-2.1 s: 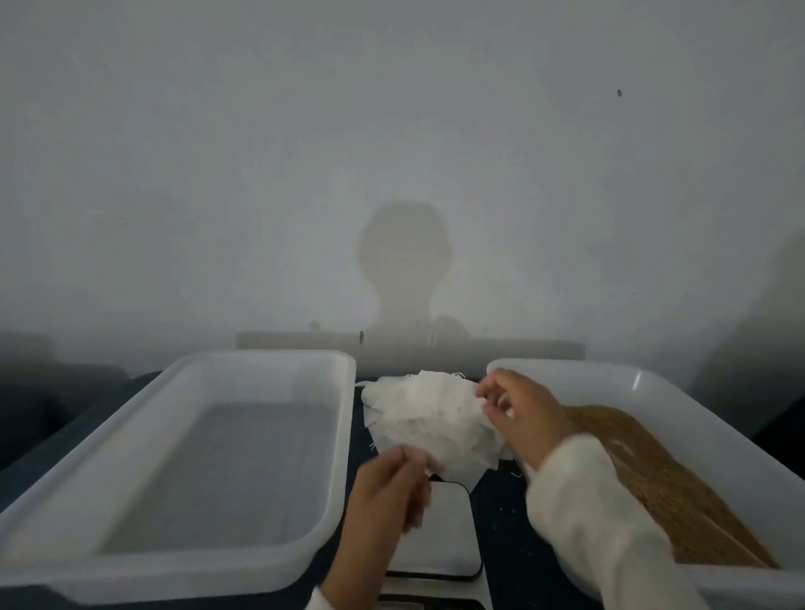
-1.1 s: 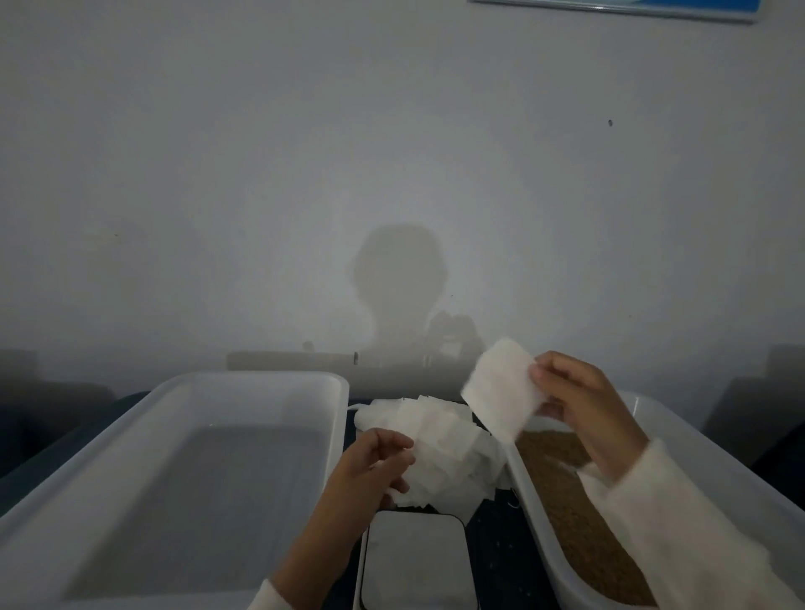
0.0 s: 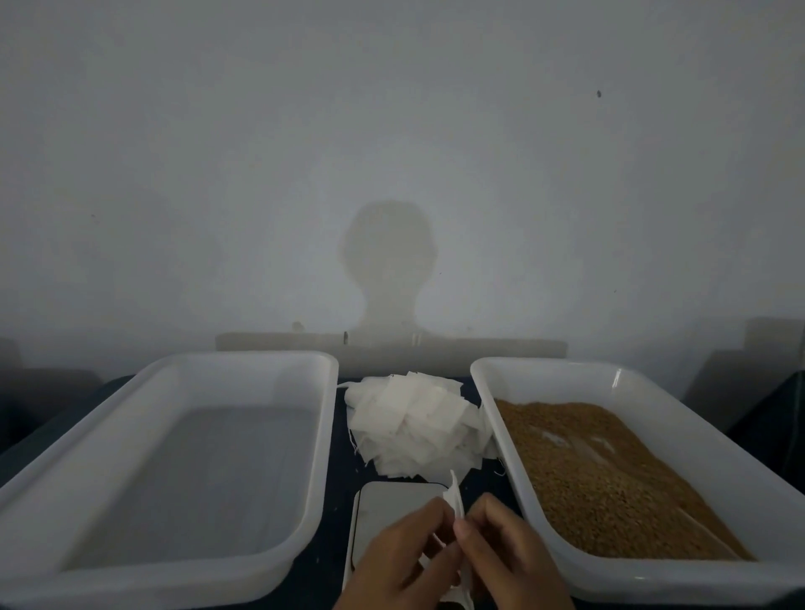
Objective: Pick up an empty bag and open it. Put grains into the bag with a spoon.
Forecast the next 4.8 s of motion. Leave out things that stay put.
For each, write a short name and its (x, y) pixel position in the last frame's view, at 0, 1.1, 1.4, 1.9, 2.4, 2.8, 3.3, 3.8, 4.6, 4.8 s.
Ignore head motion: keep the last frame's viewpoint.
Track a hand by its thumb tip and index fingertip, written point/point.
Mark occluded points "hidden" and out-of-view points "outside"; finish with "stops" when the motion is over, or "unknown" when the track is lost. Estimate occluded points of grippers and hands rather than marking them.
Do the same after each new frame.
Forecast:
white drawstring filter bag: (455, 513) (540, 440) (542, 436) (551, 438) (554, 434) (560, 434) (586, 435) (589, 444) (579, 470) (579, 465)
clear plastic scoop: (667, 496) (667, 489) (654, 481) (646, 474) (716, 480) (684, 503) (691, 450) (684, 432) (688, 422) (680, 420)
left hand: (470, 530)/(469, 540) (556, 450)/(542, 458) (544, 447)/(542, 451) (548, 446)/(551, 446) (535, 417)/(545, 421) (538, 413)/(551, 413) (571, 413)/(572, 418) (581, 415)/(583, 422) (599, 427)/(595, 432) (589, 424)/(589, 430)
right hand: (447, 518)/(464, 549) (689, 502)/(694, 502) (678, 513)/(672, 508) (668, 485)/(679, 477) (764, 477)/(742, 452) (724, 506)/(705, 489) (785, 470)/(750, 452) (753, 434)/(733, 426) (734, 399)/(728, 393) (722, 397)/(714, 391)

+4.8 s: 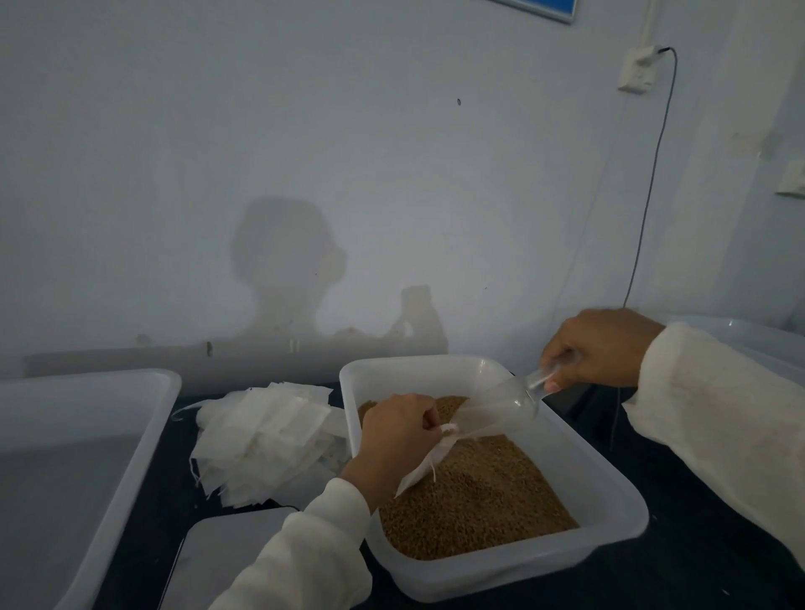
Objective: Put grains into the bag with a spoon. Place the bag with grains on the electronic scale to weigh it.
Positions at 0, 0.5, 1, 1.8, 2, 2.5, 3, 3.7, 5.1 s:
white drawstring filter bag: (426, 463) (412, 454) (414, 437) (419, 462) (419, 462) (419, 461) (399, 443) (272, 481) (248, 530)
clear plastic scoop: (503, 409) (536, 477) (511, 486) (494, 420) (489, 419) (493, 418) (496, 449) (485, 460) (485, 460)
left hand: (437, 420)/(437, 426) (410, 418)/(410, 421) (399, 400)/(401, 407) (430, 422)/(428, 427) (428, 422)/(426, 427) (428, 421)/(425, 427) (380, 394)/(380, 403) (278, 416)/(269, 429) (200, 510)/(195, 494)
right hand: (536, 383)/(532, 377) (573, 453)/(578, 458) (556, 483)/(545, 467) (540, 406)/(532, 396) (534, 401)/(526, 390) (539, 406)/(536, 404) (537, 452)/(545, 466) (285, 499)/(289, 468) (304, 490)/(299, 464)

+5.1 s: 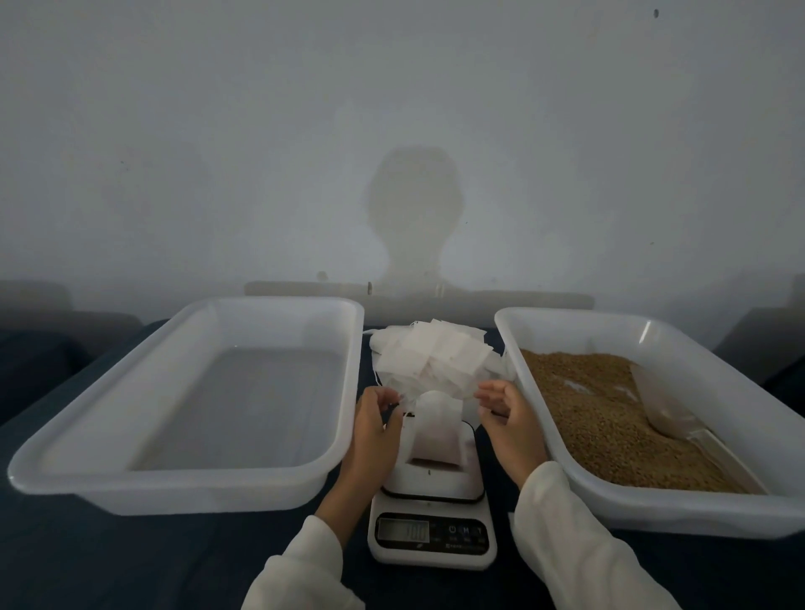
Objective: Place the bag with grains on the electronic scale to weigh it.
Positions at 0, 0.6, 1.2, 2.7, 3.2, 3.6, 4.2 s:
white drawstring filter bag: (436, 430) (436, 430) (437, 434) (671, 413) (681, 419) (677, 417) (649, 432)
left hand: (400, 407)/(397, 395) (399, 410)/(397, 398) (433, 451)/(409, 412) (628, 407)/(624, 401) (638, 409)/(629, 416) (637, 411)/(627, 418) (672, 384)/(662, 386)
right hand: (480, 409)/(476, 387) (479, 410)/(474, 391) (444, 419)/(445, 408) (684, 430)/(683, 412) (695, 429)/(690, 408) (694, 425)/(682, 405) (650, 442)/(642, 413)

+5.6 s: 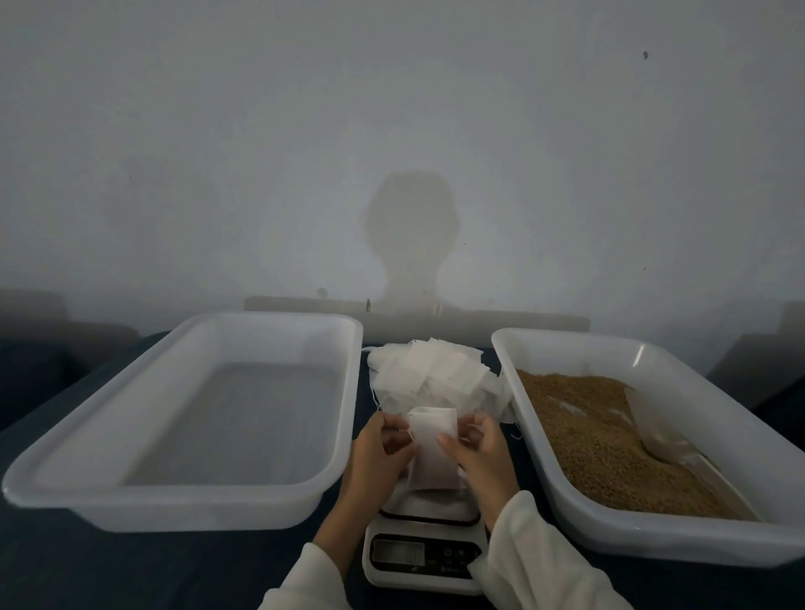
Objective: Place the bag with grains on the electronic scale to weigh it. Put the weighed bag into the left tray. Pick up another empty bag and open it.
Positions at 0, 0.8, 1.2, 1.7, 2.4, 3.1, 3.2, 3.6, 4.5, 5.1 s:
white drawstring filter bag: (433, 449) (430, 452) (430, 452) (429, 446) (341, 361) (130, 446) (128, 445) (118, 453) (116, 466) (116, 466)
left hand: (416, 444)/(407, 429) (387, 440)/(387, 424) (394, 439)/(396, 424) (434, 449)/(403, 411) (348, 366)/(350, 359) (126, 425)/(119, 424) (114, 423)/(108, 424) (113, 417)/(103, 384) (414, 399)/(401, 399) (415, 391)/(407, 385)
right hand: (437, 437)/(452, 422) (476, 438)/(477, 419) (471, 434)/(467, 419) (430, 438)/(439, 421) (354, 344)/(359, 318) (148, 428)/(148, 421) (136, 432)/(139, 424) (133, 437)/(146, 415) (454, 383)/(450, 359) (479, 311)/(479, 319)

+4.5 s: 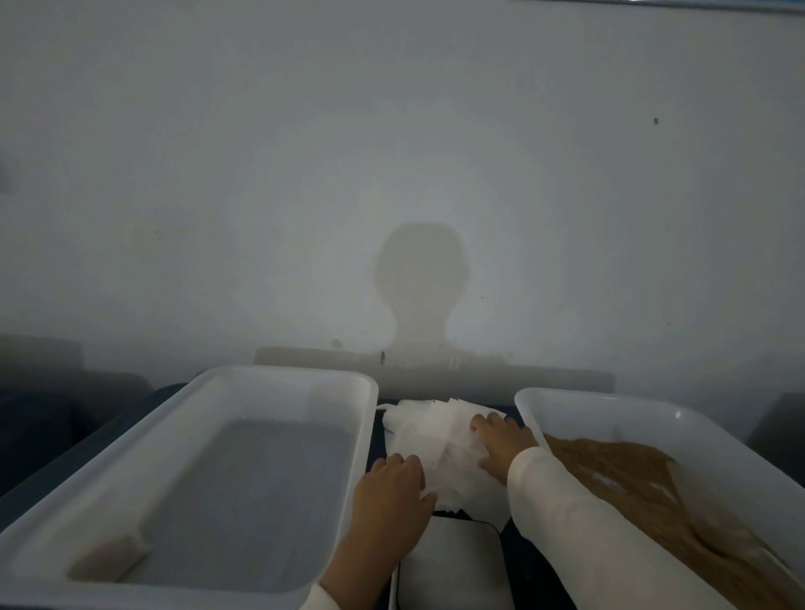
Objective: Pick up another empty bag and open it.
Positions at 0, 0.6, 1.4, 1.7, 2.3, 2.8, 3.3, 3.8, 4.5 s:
white drawstring filter bag: hidden (468, 392) (666, 529) (669, 529) (683, 529) (688, 537) (698, 542) (715, 543) (612, 502)
clear plastic scoop: (714, 524) (714, 524) (714, 524) (714, 524) (714, 524) (714, 524) (714, 524) (714, 524) (766, 525)
left hand: (438, 476)/(424, 474) (439, 466)/(429, 459) (679, 499)/(665, 515) (671, 503)/(668, 513) (691, 528)/(679, 521) (701, 537)/(696, 536) (681, 511)/(703, 533) (730, 549)/(722, 542) (613, 464)/(622, 462)
right hand: (478, 451)/(472, 424) (506, 377)/(505, 385) (676, 491)/(686, 509) (659, 482)/(667, 509) (686, 500)/(674, 517) (684, 515)/(686, 530) (713, 524)/(713, 539) (737, 509)/(738, 528) outside

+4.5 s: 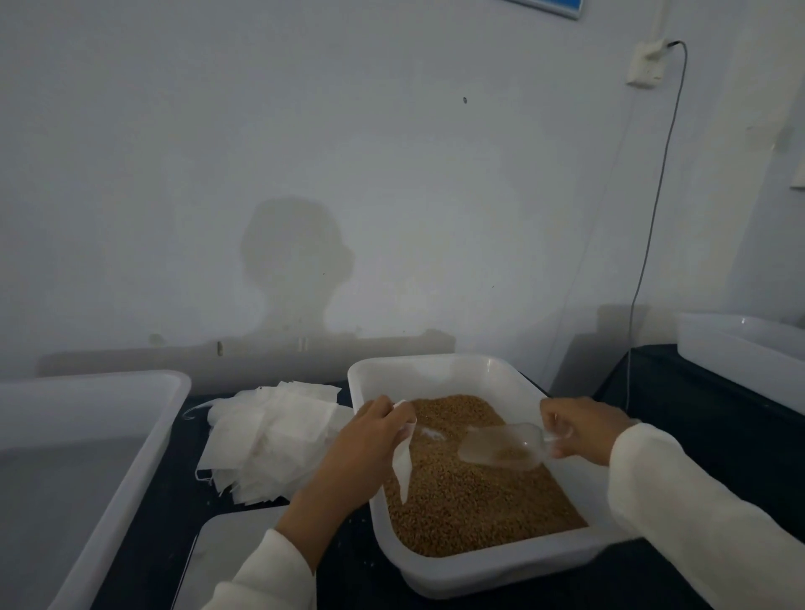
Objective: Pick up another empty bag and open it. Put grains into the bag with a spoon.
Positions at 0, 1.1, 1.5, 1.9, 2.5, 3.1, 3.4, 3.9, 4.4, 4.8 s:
white drawstring filter bag: (404, 455) (434, 453) (437, 461) (432, 461) (423, 456) (421, 456) (421, 459) (422, 457) (376, 423) (305, 475)
clear plastic scoop: (512, 447) (507, 411) (500, 397) (505, 396) (488, 480) (500, 410) (484, 397) (486, 387) (475, 458) (473, 466)
left hand: (405, 420)/(415, 416) (441, 432)/(450, 424) (451, 436)/(458, 430) (439, 430)/(441, 428) (421, 420)/(424, 424) (421, 422)/(427, 423) (425, 426)/(433, 425) (419, 421)/(427, 423) (361, 388)/(367, 393) (290, 430)/(295, 439)
right hand: (549, 450)/(555, 437) (548, 412)/(553, 396) (537, 380)/(536, 364) (551, 384)/(550, 371) (521, 483)/(523, 466) (544, 414)/(550, 399) (522, 383)/(521, 371) (527, 378)/(528, 367) (506, 471)/(507, 454) (320, 476)/(317, 458)

